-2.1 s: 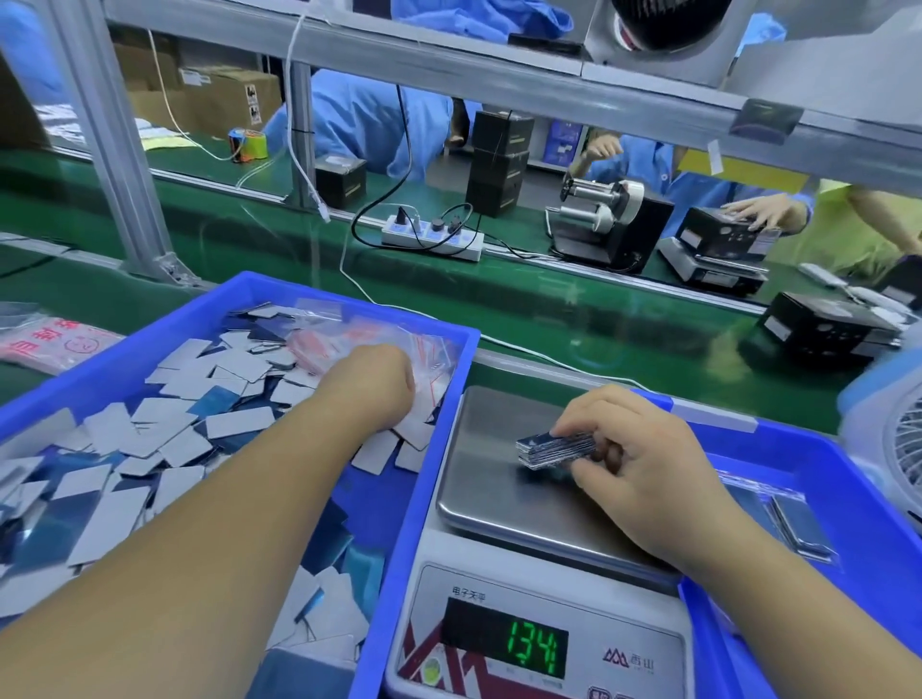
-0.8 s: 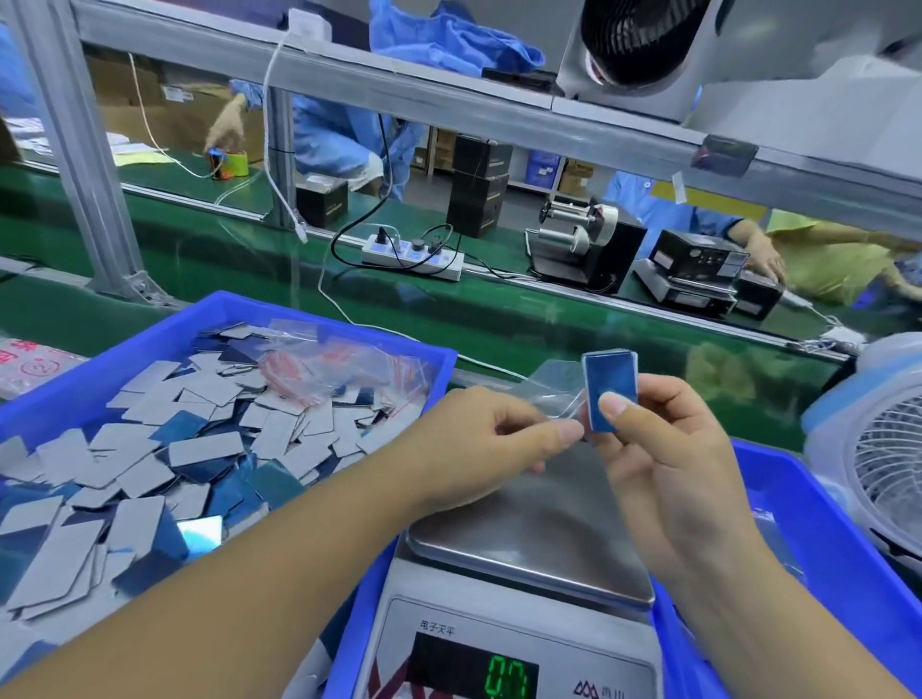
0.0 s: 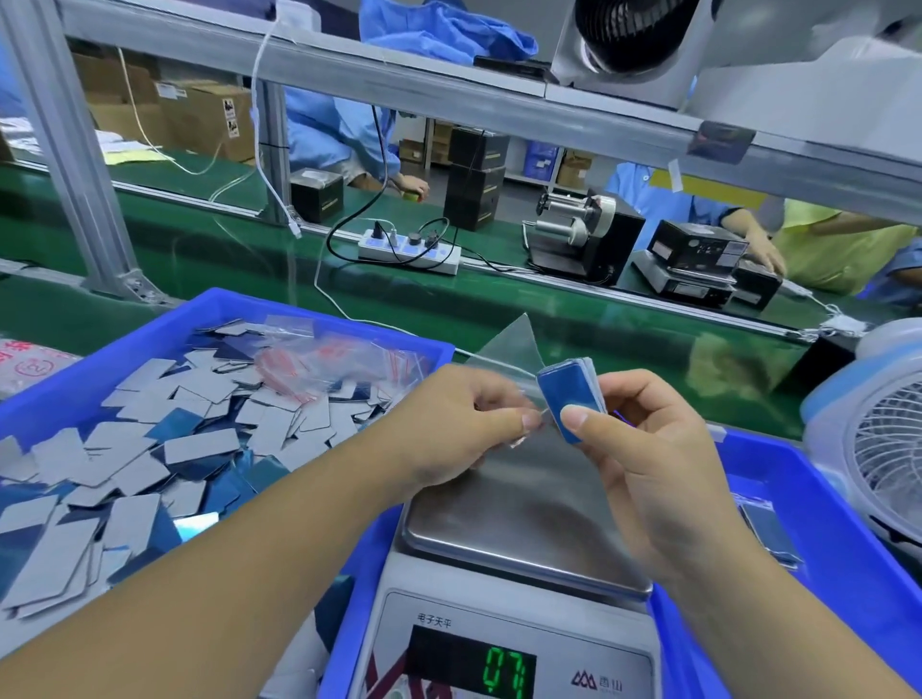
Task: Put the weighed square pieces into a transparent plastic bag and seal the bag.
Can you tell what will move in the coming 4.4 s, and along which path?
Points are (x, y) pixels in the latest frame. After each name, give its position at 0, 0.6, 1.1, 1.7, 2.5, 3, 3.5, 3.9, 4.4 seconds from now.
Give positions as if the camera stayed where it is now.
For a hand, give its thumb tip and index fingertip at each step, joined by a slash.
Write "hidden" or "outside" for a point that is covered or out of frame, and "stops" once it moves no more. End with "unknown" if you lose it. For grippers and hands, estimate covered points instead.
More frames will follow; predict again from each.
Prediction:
stack of blue square pieces: (572, 398) (549, 456) (545, 418) (554, 412) (537, 437) (525, 392) (518, 382) (500, 361) (496, 388)
small transparent zip bag: (511, 368) (491, 371) (488, 354) (490, 360) (501, 372) (477, 345) (484, 339) (490, 342) (502, 373)
left hand: (548, 417)/(531, 435) (504, 404)/(504, 412) (519, 346)/(512, 400) (530, 379)/(535, 402) (546, 413)/(552, 394) (526, 380)/(540, 365) (548, 388)/(563, 373) (545, 393)/(556, 377) (568, 420)/(566, 416)
right hand: (562, 418)/(583, 393) (538, 474)/(541, 453) (537, 441)/(538, 401) (531, 426)/(546, 397) (516, 454)/(521, 415) (547, 426)/(557, 411) (524, 429)/(543, 394) (552, 418)/(554, 397) (561, 418)/(533, 398)

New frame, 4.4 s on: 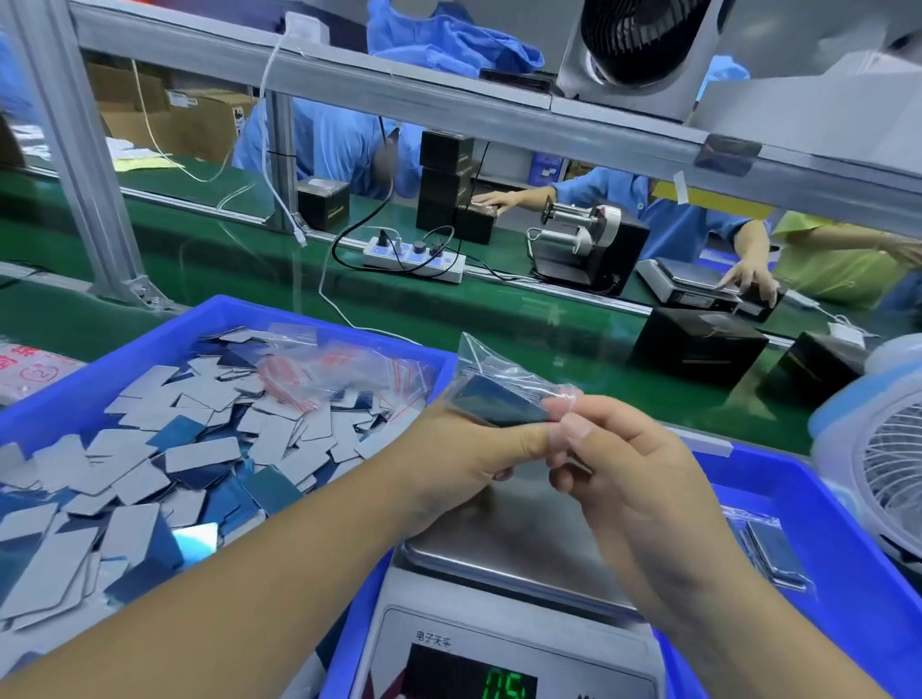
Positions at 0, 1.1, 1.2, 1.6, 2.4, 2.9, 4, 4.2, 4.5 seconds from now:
stack of blue square pieces: (498, 402) (539, 489) (539, 489) (539, 487) (538, 491) (539, 494) stops
small transparent zip bag: (504, 386) (539, 473) (539, 474) (539, 474) (539, 479) stops
left hand: (571, 435)/(569, 431) (541, 441)/(552, 434) (538, 434)/(540, 432) (527, 435)/(525, 431) (546, 442)/(543, 445) (544, 446)/(543, 448) (545, 457)/(539, 461) (540, 456)/(539, 459) (519, 451)/(520, 454)
right hand: (564, 433)/(536, 413) (571, 450)/(566, 417) (568, 447)/(568, 410) (562, 438)/(586, 395) (560, 452)/(576, 421) (546, 455)/(570, 425) (543, 460)/(566, 433) (543, 463)/(576, 435) (540, 469)/(582, 435)

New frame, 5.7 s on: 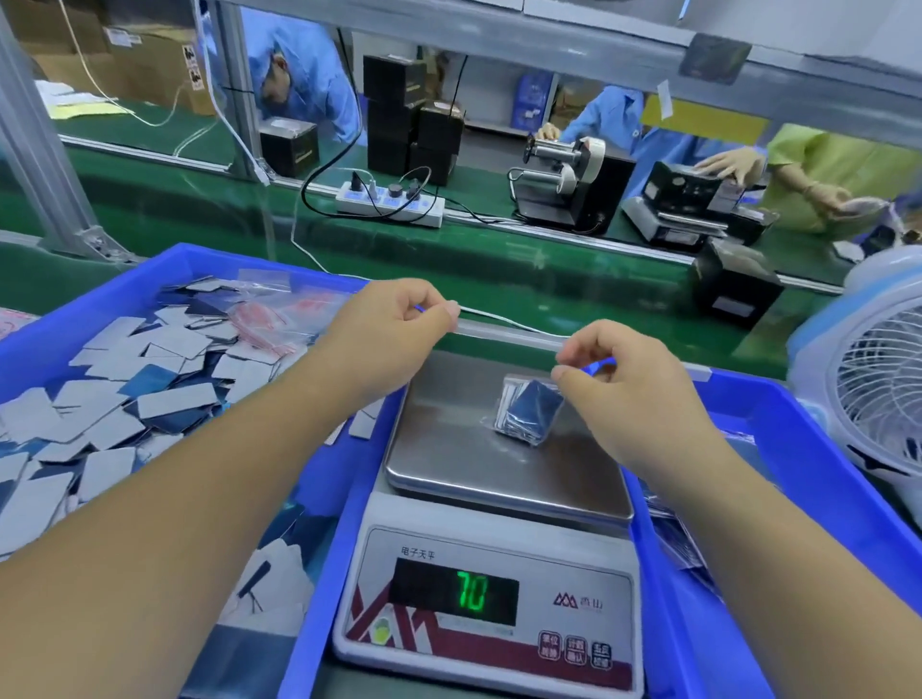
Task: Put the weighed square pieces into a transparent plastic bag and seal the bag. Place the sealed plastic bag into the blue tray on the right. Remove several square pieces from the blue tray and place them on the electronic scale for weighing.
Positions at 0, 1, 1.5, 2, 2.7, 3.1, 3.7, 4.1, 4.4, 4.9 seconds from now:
stack of blue square pieces: (530, 411) (530, 411) (530, 411) (537, 412) (695, 461) stops
small transparent zip bag: (527, 408) (527, 408) (527, 408) (530, 412) (692, 459) stops
left hand: (450, 304)/(444, 335) (449, 307)/(443, 338) (448, 309)/(443, 336) (485, 338)/(475, 363) (494, 350)/(491, 369) (425, 289)/(437, 303) (354, 282)/(360, 295) (372, 292)/(378, 304) (377, 288)/(383, 299) (387, 302)/(396, 310)
right hand: (559, 368)/(561, 370) (555, 376)/(555, 386) (542, 378)/(547, 392) (500, 436)/(509, 400) (661, 391)/(688, 413) (475, 402)/(489, 413) (459, 426)/(476, 439) (463, 417)/(472, 424) (467, 421)/(473, 431) (474, 405)/(476, 419)

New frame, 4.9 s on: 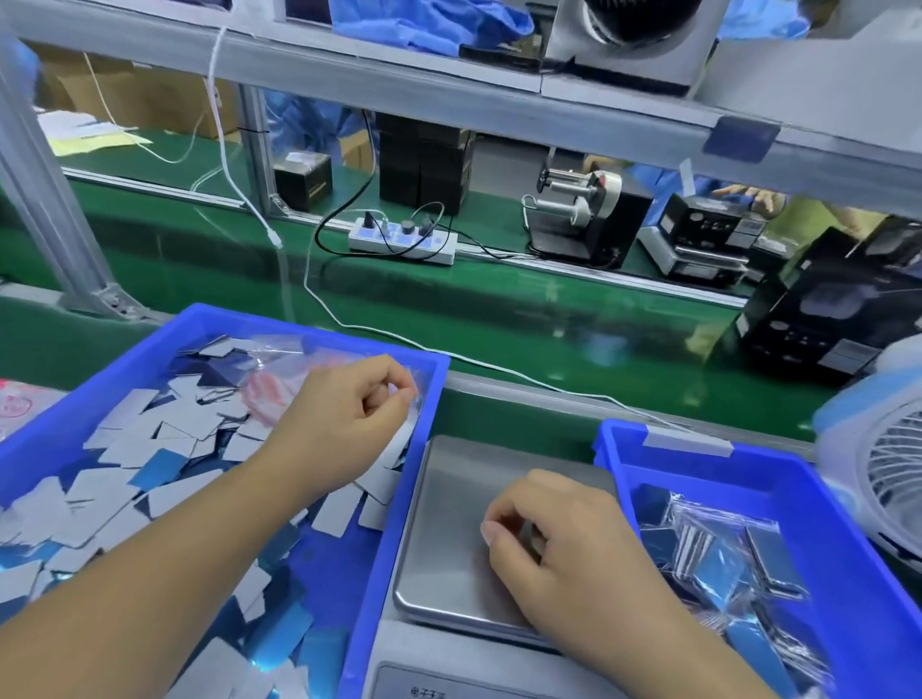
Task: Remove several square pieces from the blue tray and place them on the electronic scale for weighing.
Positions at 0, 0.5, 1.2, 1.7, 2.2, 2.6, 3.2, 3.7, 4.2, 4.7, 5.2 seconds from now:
left hand: (399, 392)/(408, 405) (405, 396)/(413, 402) (398, 389)/(403, 408) (395, 382)/(388, 409) (370, 358)/(377, 379) (257, 467)/(264, 453) (239, 426)/(292, 404) (155, 414)/(180, 403) (137, 476)/(155, 424) (214, 479)/(175, 453) (281, 481)/(241, 452)
right hand: (488, 530)/(489, 538) (488, 522)/(485, 525) (487, 538)/(486, 533) (484, 553)/(488, 563) (477, 561)/(482, 573) (476, 561)/(478, 578) (488, 559)/(484, 578) (475, 564)/(475, 582) (454, 580)/(449, 583) (461, 567)/(456, 568) (464, 557)/(454, 566)

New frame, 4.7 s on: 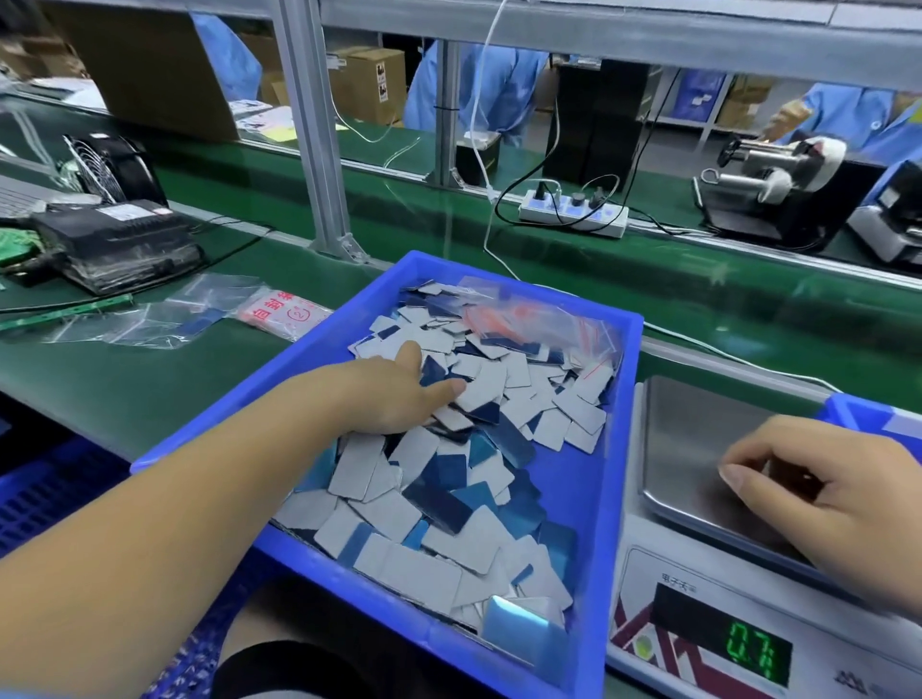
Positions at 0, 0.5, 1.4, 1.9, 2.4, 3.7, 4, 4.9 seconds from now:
handful of blue and white square pieces: hidden hidden (570, 399) (675, 368) (846, 494) (831, 505) stops
single white square piece: hidden hidden hidden hidden hidden (571, 462) (746, 372) (822, 502)
left hand: (459, 381)/(415, 363) (520, 389)/(471, 366) (523, 418)/(567, 364) (607, 376)/(625, 341) (775, 469)/(765, 436) (599, 435)/(599, 420) (697, 377)/(736, 342) (577, 497)/(592, 453)
right hand: (734, 472)/(724, 474) (722, 471)/(719, 474) (760, 456)/(766, 472) (887, 415)/(893, 435) (836, 437)/(841, 459) (816, 454)/(822, 475) (835, 443)/(843, 463) (825, 449)/(829, 471)

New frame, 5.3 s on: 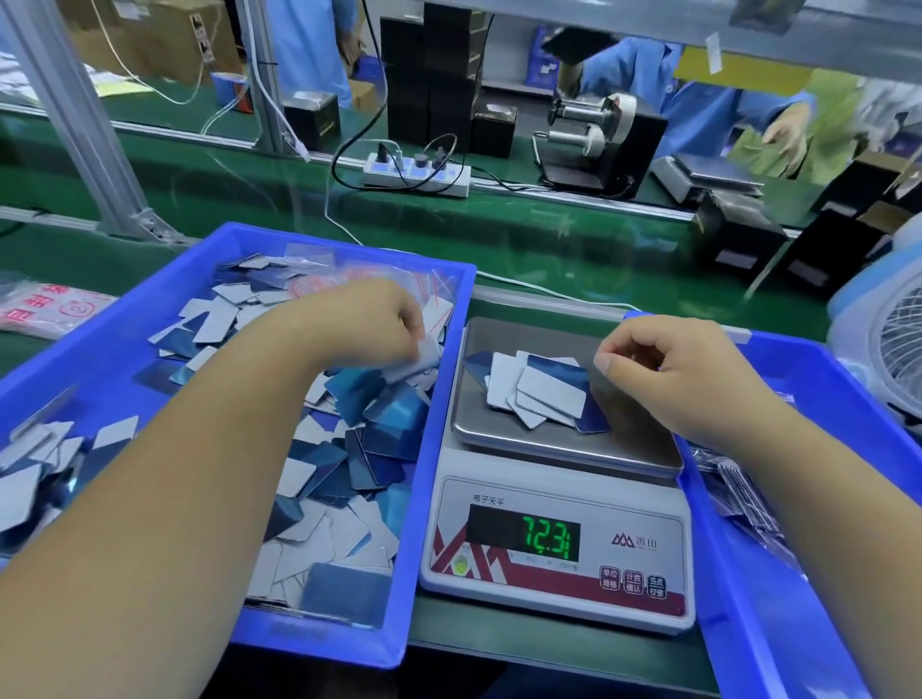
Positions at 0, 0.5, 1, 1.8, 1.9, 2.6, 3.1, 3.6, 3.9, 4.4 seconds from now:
handful of blue and white square pieces: (536, 391) (536, 391) (558, 384) (583, 353) (589, 348) (582, 330) (582, 339) (571, 337) stops
single blue and white square piece: (412, 360) (548, 375) (544, 372) hidden hidden hidden hidden hidden hidden hidden
left hand: (410, 350)/(412, 352) (564, 380)/(563, 384) (554, 407)/(506, 349) (542, 396)/(533, 356) (550, 381)/(548, 347) (558, 373)/(584, 295) (549, 375)/(592, 301) stops
right hand: (600, 357)/(600, 373) (603, 353)/(605, 366) (545, 392)/(555, 343) (550, 394)/(555, 361) (556, 385)/(563, 342) (549, 390)/(573, 344) (555, 383)/(540, 331) (556, 383)/(540, 335) stops

